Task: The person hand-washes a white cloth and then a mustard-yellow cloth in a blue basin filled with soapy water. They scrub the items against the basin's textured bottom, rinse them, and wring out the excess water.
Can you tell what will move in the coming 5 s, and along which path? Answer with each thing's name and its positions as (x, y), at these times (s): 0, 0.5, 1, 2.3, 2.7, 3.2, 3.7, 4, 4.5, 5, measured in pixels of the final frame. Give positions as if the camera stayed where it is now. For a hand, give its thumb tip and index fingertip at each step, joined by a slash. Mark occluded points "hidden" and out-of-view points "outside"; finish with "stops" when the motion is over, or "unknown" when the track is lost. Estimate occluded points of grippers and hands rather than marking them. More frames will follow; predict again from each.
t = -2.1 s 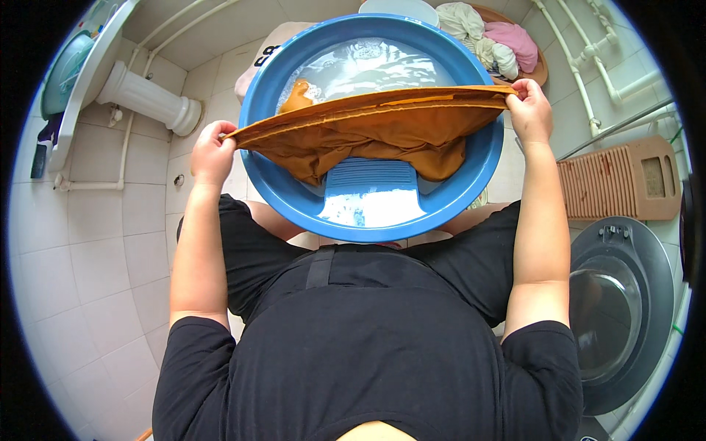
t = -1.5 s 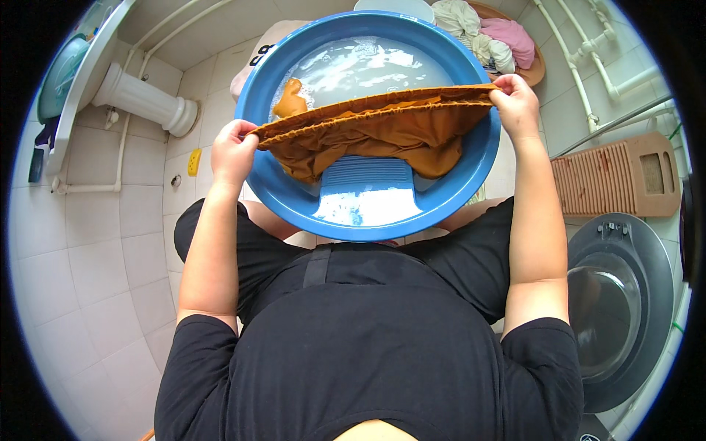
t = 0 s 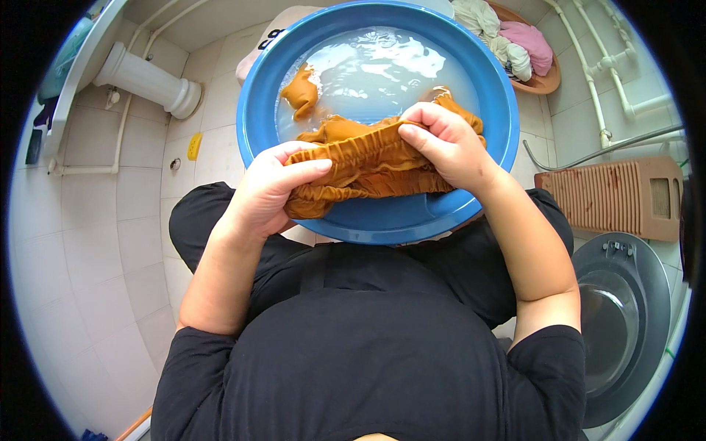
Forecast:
mustard-yellow trousers: (370, 160) (373, 154) (374, 155) (377, 152) (381, 159) (378, 161) (378, 133) (378, 131) (374, 138) (374, 132)
left hand: (326, 160)/(333, 148) (312, 151)/(320, 146) (305, 158)/(316, 149) (307, 143)/(313, 136) (346, 145)/(349, 139) (335, 139)/(333, 135) (309, 98)/(322, 99) (329, 86)/(348, 85) (330, 91)/(341, 89) (328, 89)/(340, 96)
right hand: (401, 132)/(398, 135) (440, 118)/(435, 120) (458, 124)/(452, 123) (455, 118)/(449, 119) (430, 128)/(425, 128) (416, 147)/(422, 124) (429, 87)/(431, 96) (388, 83)/(398, 79) (343, 95)/(346, 88) (313, 113)/(326, 120)

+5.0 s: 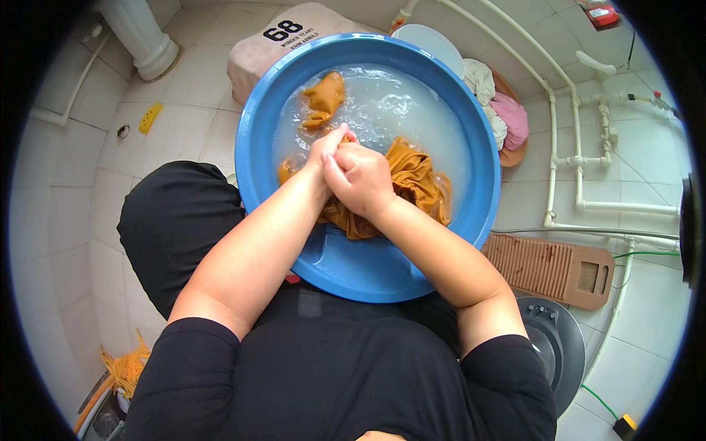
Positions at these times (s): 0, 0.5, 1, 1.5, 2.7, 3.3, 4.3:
mustard-yellow trousers: (381, 190) (372, 179) (373, 188) (373, 198) (368, 182) (388, 181) (393, 183)
left hand: (343, 124)/(353, 136) (339, 123)/(343, 126) (340, 119)/(356, 127) (390, 150)/(391, 158) (349, 133)/(345, 127) (337, 124)/(360, 132) (354, 120)/(361, 128)
right hand: (332, 153)/(341, 163) (384, 133)/(397, 135) (346, 136)/(355, 150) (398, 121)/(401, 138) (360, 122)/(367, 118) (321, 150)/(330, 161) (346, 146)/(355, 154)

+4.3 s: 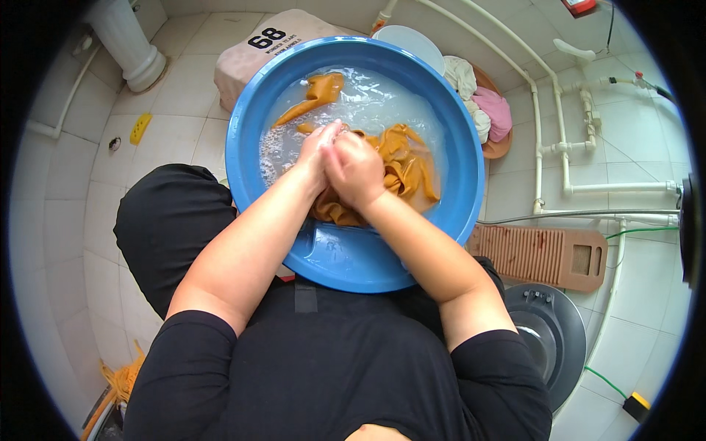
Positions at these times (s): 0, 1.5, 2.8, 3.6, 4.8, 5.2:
mustard-yellow trousers: (377, 176) (371, 191) (332, 185) (328, 161) (329, 169) (318, 175)
left hand: (336, 119)/(344, 127) (340, 217)/(354, 186) (364, 184)/(369, 169) (372, 155)/(369, 141) (366, 163)/(355, 150) (355, 192)/(352, 182)
right hand: (329, 143)/(338, 151) (386, 157)/(404, 141) (369, 189)/(376, 189) (378, 155)/(385, 158) (375, 155)/(377, 161) (366, 191)/(367, 192)

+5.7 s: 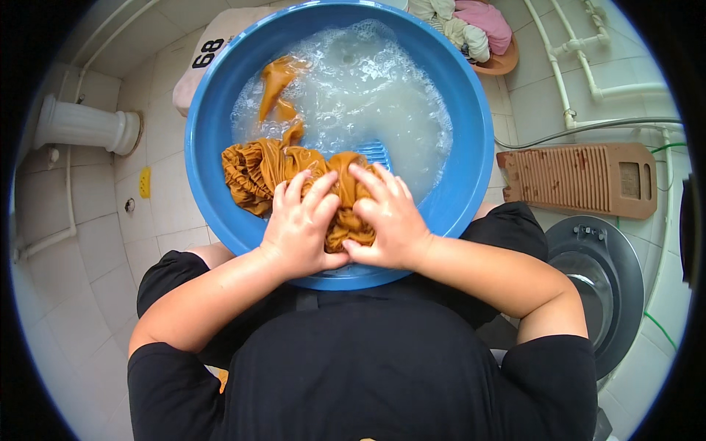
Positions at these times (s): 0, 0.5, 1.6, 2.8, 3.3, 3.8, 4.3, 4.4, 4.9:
mustard-yellow trousers: (303, 185) (294, 174) (333, 133) (323, 161) (300, 168) (288, 175) (291, 173) (282, 169) (289, 181)
left hand: (343, 240)/(334, 198) (355, 205)/(340, 170) (362, 159)/(333, 103) (348, 142)/(327, 157) (333, 146)/(327, 146) (334, 181)/(335, 174) (335, 203)/(332, 185) (335, 185)/(331, 177) (333, 202)/(331, 187)
right hand: (352, 234)/(360, 205) (345, 174)/(346, 172) (401, 102)/(424, 108) (372, 116)/(369, 118) (342, 151)/(351, 149) (340, 194)/(342, 176) (349, 222)/(349, 194) (342, 200)/(345, 181) (351, 220)/(352, 196)

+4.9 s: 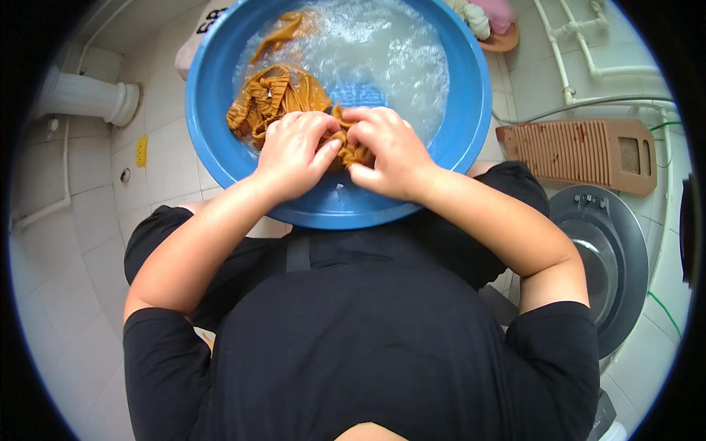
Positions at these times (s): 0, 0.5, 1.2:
mustard-yellow trousers: (292, 116) (300, 110) (308, 123)
left hand: (336, 138)/(335, 124) (330, 101)/(324, 90) (337, 171)/(343, 135)
right hand: (354, 157)/(355, 133) (351, 109)/(361, 98) (359, 177)/(362, 138)

